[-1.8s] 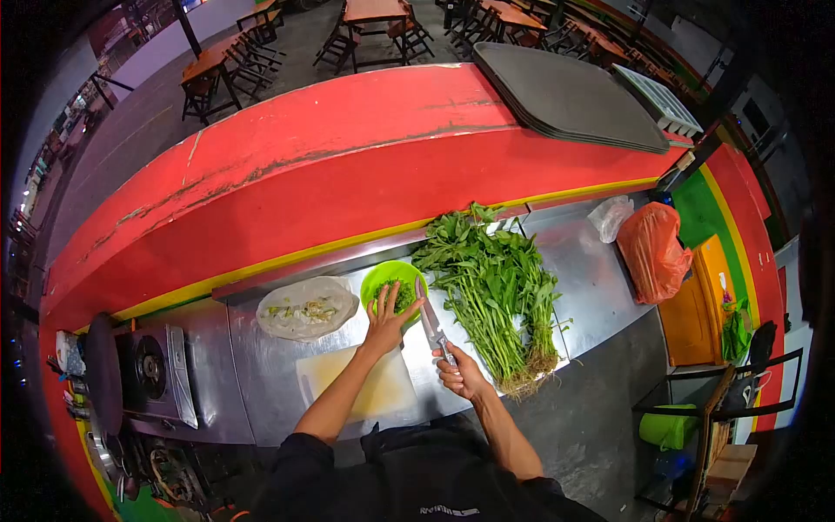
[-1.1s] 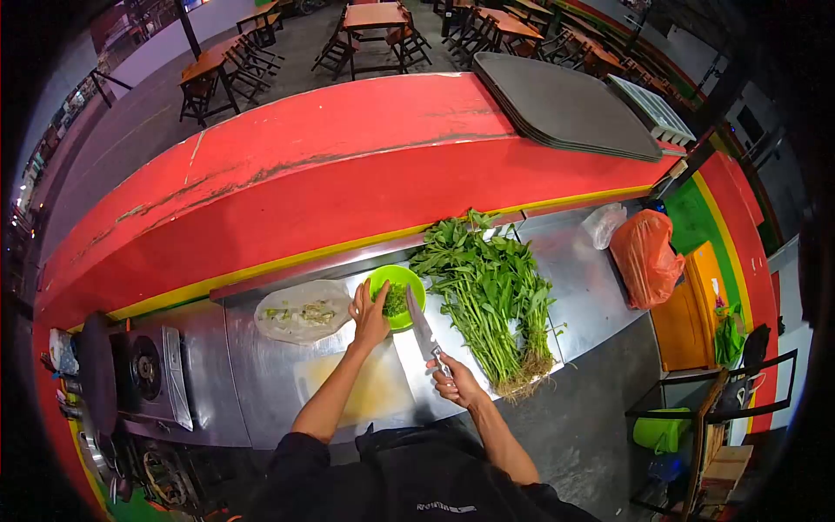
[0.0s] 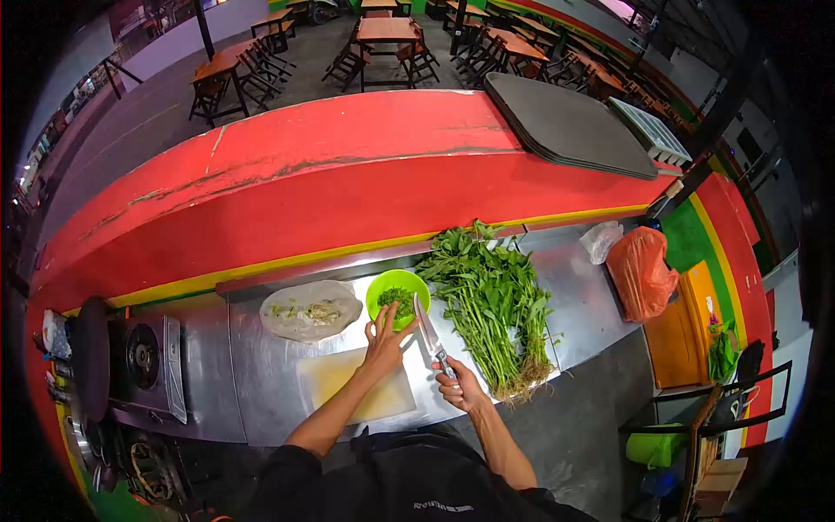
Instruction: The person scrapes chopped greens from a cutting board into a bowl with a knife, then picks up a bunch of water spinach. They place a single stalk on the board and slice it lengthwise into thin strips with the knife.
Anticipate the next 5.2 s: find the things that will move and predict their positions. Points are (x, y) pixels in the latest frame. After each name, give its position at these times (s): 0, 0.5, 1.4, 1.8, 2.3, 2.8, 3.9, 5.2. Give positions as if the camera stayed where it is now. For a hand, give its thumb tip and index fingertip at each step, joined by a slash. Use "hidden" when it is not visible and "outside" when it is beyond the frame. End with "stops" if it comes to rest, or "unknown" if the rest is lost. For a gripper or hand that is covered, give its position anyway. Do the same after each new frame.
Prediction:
left hand: (393, 343)/(418, 316) (396, 351)/(415, 324) (382, 334)/(410, 310) (378, 324)/(401, 299) (403, 345)/(423, 320) (400, 347)/(429, 327) (379, 321)/(386, 295) (411, 353)/(428, 332)
right hand: (449, 354)/(434, 364) (443, 346)/(440, 350) (430, 363)/(439, 355) (431, 365)/(440, 357) (434, 364)/(442, 355) (429, 360)/(435, 354) (442, 361)/(449, 358) (445, 349)/(426, 356)

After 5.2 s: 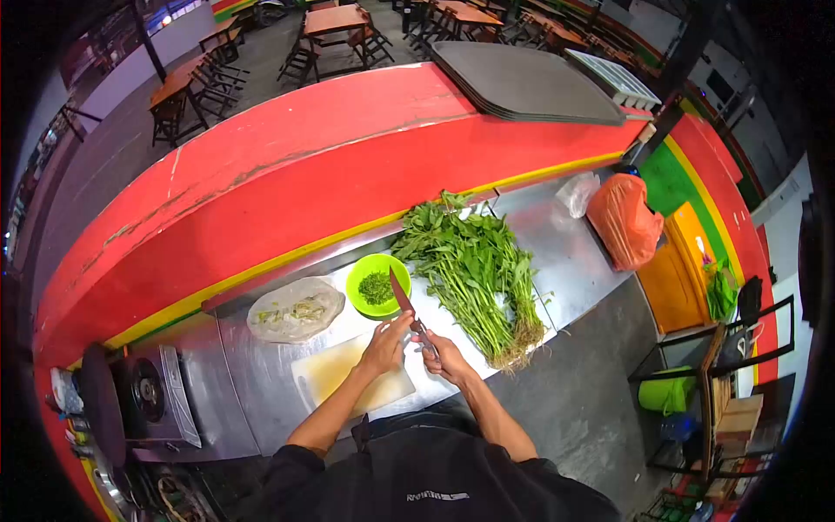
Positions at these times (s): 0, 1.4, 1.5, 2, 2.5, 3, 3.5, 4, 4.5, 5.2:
kitchen knife: (408, 309) (520, 328) (520, 329) (522, 329) (533, 335) (536, 344) (510, 347) (509, 360) (507, 367) (502, 382)
single water spinach stalk: hidden hidden hidden (481, 301) (491, 294) (505, 285) (506, 280) (505, 279) (491, 268) (427, 276)
left hand: (397, 336)/(410, 312) (489, 326)/(491, 322) (487, 328)/(489, 324) (491, 324)/(494, 319) (513, 317)/(512, 312) (530, 298)/(530, 291) (533, 293)/(534, 285) (528, 292)/(539, 287) (503, 264)/(522, 259) (411, 238)/(417, 214)
right hand: (430, 327)/(413, 337) (519, 351)/(506, 353) (519, 351)/(507, 354) (522, 353)/(509, 357) (529, 362)/(516, 364) (520, 373)/(511, 372) (500, 378)/(491, 378) (503, 381)/(490, 382) (502, 387)/(489, 388) (496, 402)/(483, 403)

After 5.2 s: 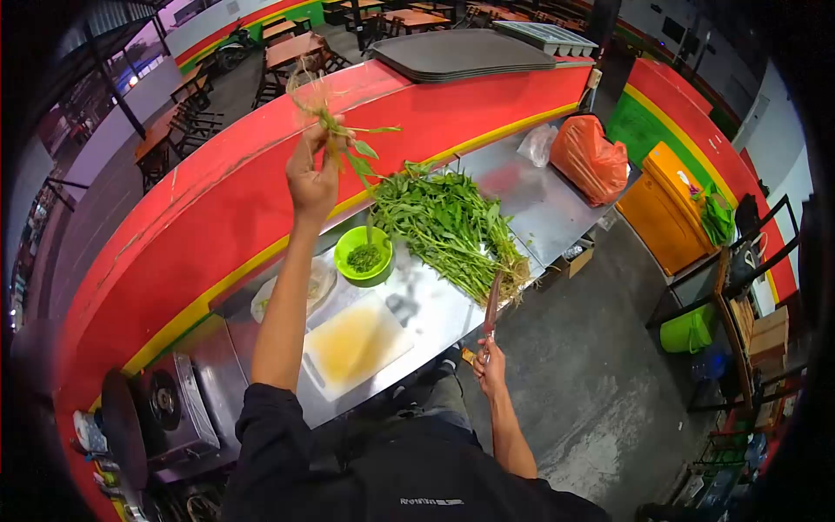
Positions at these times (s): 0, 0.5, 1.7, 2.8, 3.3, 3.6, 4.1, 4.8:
kitchen knife: (492, 313) (454, 312) (393, 352) (388, 349) (386, 349) (384, 346) (383, 327) (393, 321)
single water spinach stalk: (359, 163) (245, 291) (314, 388) (316, 386) (317, 386) (313, 386) stops
left hand: (341, 136)/(341, 118) (245, 223)/(248, 201) (363, 341)/(361, 338) (359, 338)/(360, 336) (359, 340)/(361, 332) (361, 342)/(363, 335) (359, 343)/(351, 333) (366, 323)/(365, 321)
right hand: (492, 334)/(479, 339) (463, 337)/(451, 345) (421, 369)/(410, 353) (412, 370)/(400, 349) (411, 370)/(398, 350) (409, 366)/(395, 345) (404, 351)/(402, 334) (409, 343)/(409, 338)

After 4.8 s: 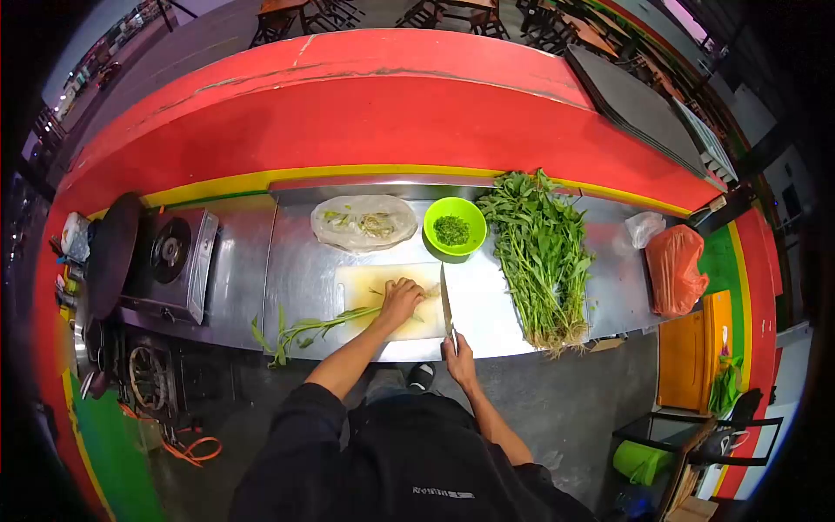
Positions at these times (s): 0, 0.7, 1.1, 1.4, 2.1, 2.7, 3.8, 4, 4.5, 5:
kitchen knife: (446, 307) (436, 307) (428, 310) (429, 313) (451, 328) (442, 321) (447, 330) (446, 331) (437, 343) (432, 344)
single water spinach stalk: (333, 321) (333, 321) (324, 324) (329, 323) (329, 323) (329, 323) (350, 273) (350, 270) (352, 266) (351, 258)
water spinach root end: (429, 291) (359, 227) (374, 225) stops
left hand: (422, 295)/(422, 293) (362, 226)/(360, 216) (396, 310)/(394, 302) (405, 303)/(406, 293) (394, 266)/(390, 265) (375, 254)/(369, 250) (391, 306)/(382, 293) (392, 306)/(385, 307) (393, 288)/(388, 293) (391, 292)/(388, 297)
right hand: (449, 336)/(450, 330) (437, 333)/(437, 330) (435, 339)/(439, 331) (440, 342)/(441, 336) (457, 356)/(455, 352) (448, 348)/(448, 348) (456, 357)/(455, 358) (456, 358)/(456, 352) (453, 362)/(454, 357) (452, 365)/(454, 358)

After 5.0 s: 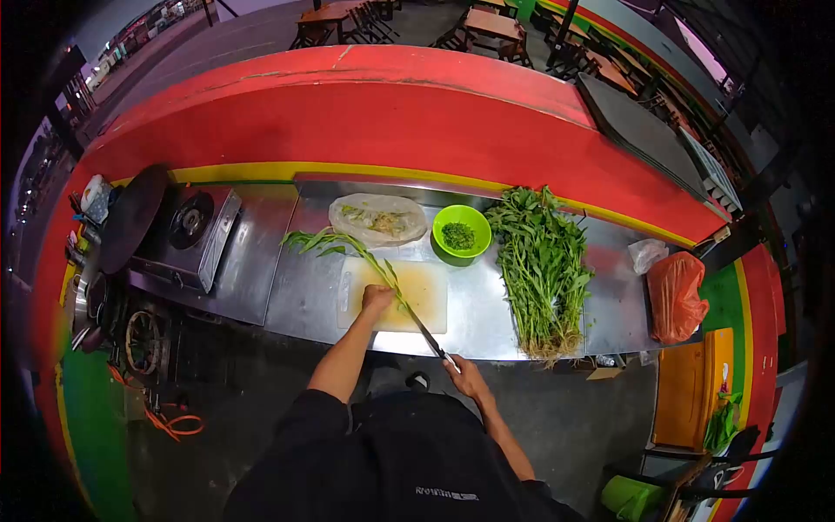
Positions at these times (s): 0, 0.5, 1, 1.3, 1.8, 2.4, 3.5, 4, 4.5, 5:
right hand: (445, 359)/(448, 354) (445, 354)/(448, 350) (442, 353)/(444, 349) (449, 351)/(447, 354) (445, 361)/(443, 366) (443, 359)/(446, 366) (441, 361)/(444, 356) (449, 359)/(449, 369) (438, 367)/(435, 374) (439, 365)/(440, 375)

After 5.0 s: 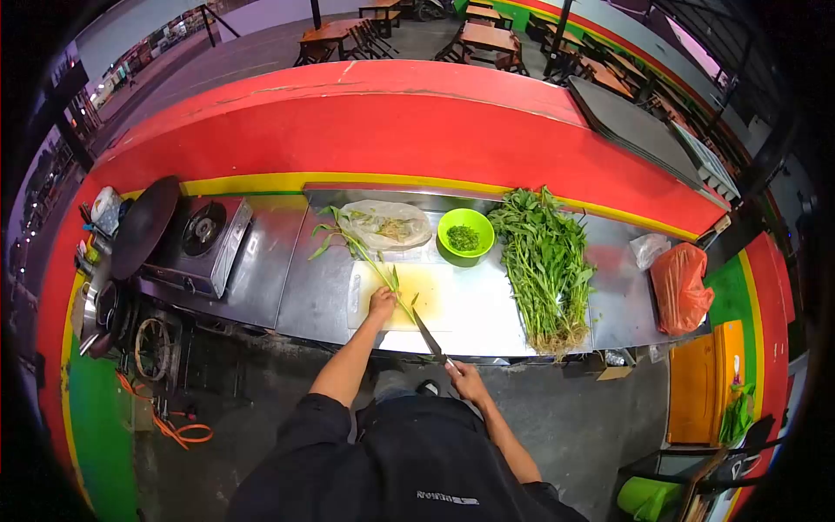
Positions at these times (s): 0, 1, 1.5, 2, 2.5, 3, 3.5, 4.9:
kitchen knife: (431, 341) (426, 339) (426, 339) (428, 340) (436, 331) (431, 337) (433, 329) (406, 326)
left hand: (394, 290)/(391, 282) (401, 290)/(396, 281) (400, 293)/(398, 282) (396, 295)/(395, 285) (399, 295)/(396, 286) (400, 288)/(394, 286) (387, 283)/(383, 284) (380, 272)/(375, 274)
right hand: (448, 360)/(450, 371) (443, 359)/(443, 355) (442, 357)/(443, 355) (444, 357)/(446, 353) (452, 351)/(454, 350) (446, 353)/(448, 350) (448, 347)/(449, 346) (420, 342)/(423, 344)

